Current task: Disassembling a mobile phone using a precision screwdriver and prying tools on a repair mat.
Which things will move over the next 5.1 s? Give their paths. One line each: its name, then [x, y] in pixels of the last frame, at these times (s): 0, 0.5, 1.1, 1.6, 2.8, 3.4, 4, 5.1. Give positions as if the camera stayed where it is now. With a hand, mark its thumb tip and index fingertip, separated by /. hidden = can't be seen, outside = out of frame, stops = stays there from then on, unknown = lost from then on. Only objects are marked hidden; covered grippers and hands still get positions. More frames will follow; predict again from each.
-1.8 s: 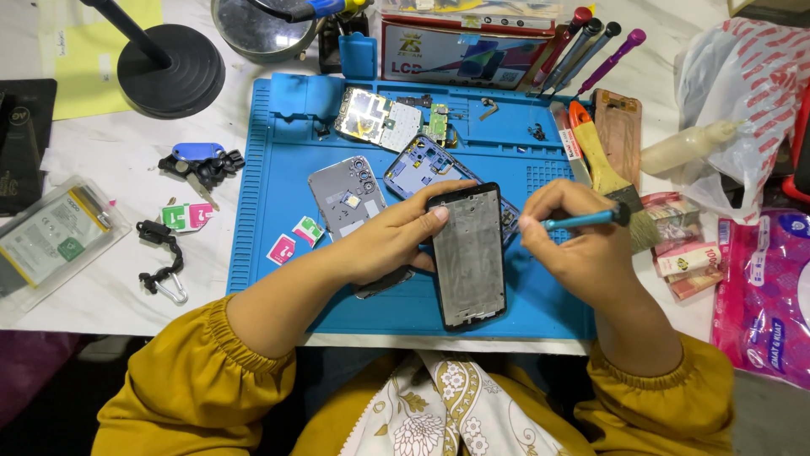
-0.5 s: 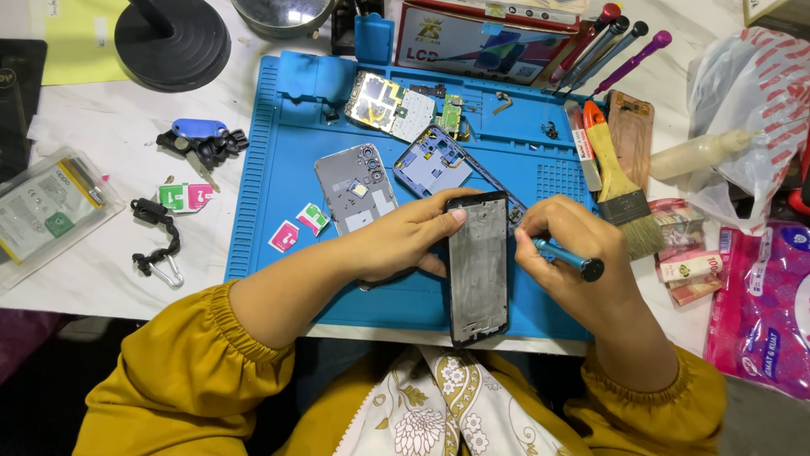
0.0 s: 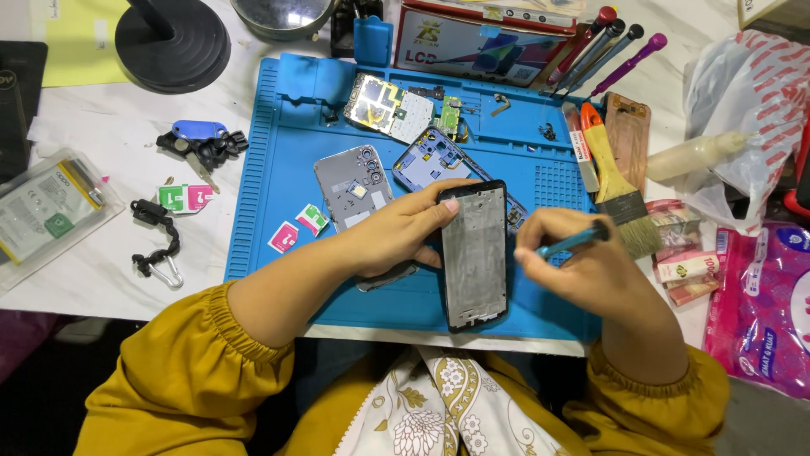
teal precision screwdriver: [568, 242] [586, 222] [588, 224] [587, 226] [586, 225] [586, 230] [565, 253] [583, 231]
left hand: [450, 201]/[475, 185] [451, 206]/[477, 186] [456, 206]/[481, 189] [459, 210]/[481, 191] [459, 212]/[481, 193] [460, 213]/[481, 195] [455, 209]/[477, 191] [461, 211]/[487, 198]
right hand: [517, 251]/[535, 255] [532, 196]/[556, 207] [535, 195]/[555, 209] [533, 197]/[554, 211] [535, 194]/[553, 206] [533, 197]/[552, 216] [513, 249]/[533, 257] [535, 204]/[545, 215]

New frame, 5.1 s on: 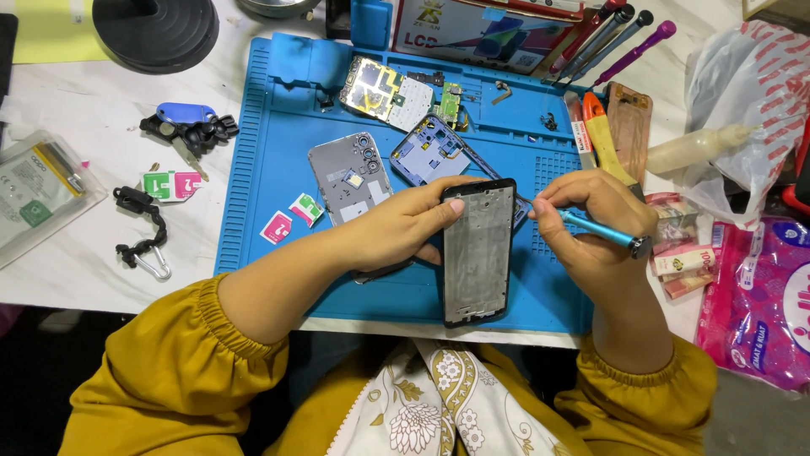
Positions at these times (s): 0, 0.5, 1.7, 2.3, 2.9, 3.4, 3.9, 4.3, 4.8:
black phone frame with grey metal plate: [477, 252] [477, 253] [474, 236] [473, 234] stops
teal precision screwdriver: [587, 224] [583, 232] [541, 261] [545, 258] [555, 254] [576, 240] [585, 227] [569, 236] [546, 248]
left hand: [462, 203]/[487, 189] [462, 205]/[486, 189] [452, 189]/[474, 168] [451, 185]/[470, 164] [454, 186]/[473, 164] [452, 187]/[472, 164] [454, 188]/[474, 165] [452, 186]/[468, 164] [450, 184]/[468, 164]
right hand: [539, 196]/[549, 207] [534, 201]/[546, 215] [510, 270]/[523, 272] [512, 265]/[526, 268] [515, 258]/[532, 267] [525, 232]/[535, 243] [532, 204]/[542, 215] [520, 221]/[532, 230] [510, 252]/[526, 255]

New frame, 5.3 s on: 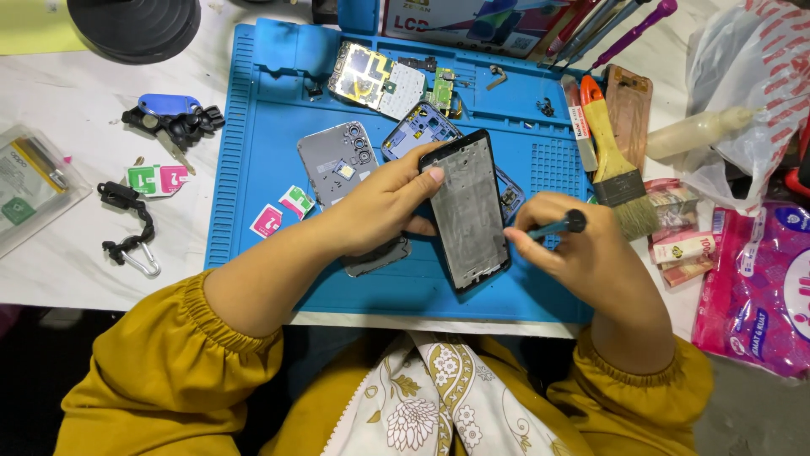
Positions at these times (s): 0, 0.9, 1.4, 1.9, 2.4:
black phone frame with grey metal plate: [466, 212] [468, 212] [482, 219] [514, 249] [572, 311]
teal precision screwdriver: [548, 229] [541, 229] [615, 211] [608, 245] [637, 323]
left hand: [440, 169]/[459, 145] [442, 170]/[461, 146] [461, 202]/[479, 134] [492, 267]/[521, 171] [568, 329]/[602, 237]
right hand: [508, 227]/[524, 239] [507, 224]/[526, 239] [566, 197]/[574, 195] [549, 213]/[571, 217] [594, 278]/[610, 286]

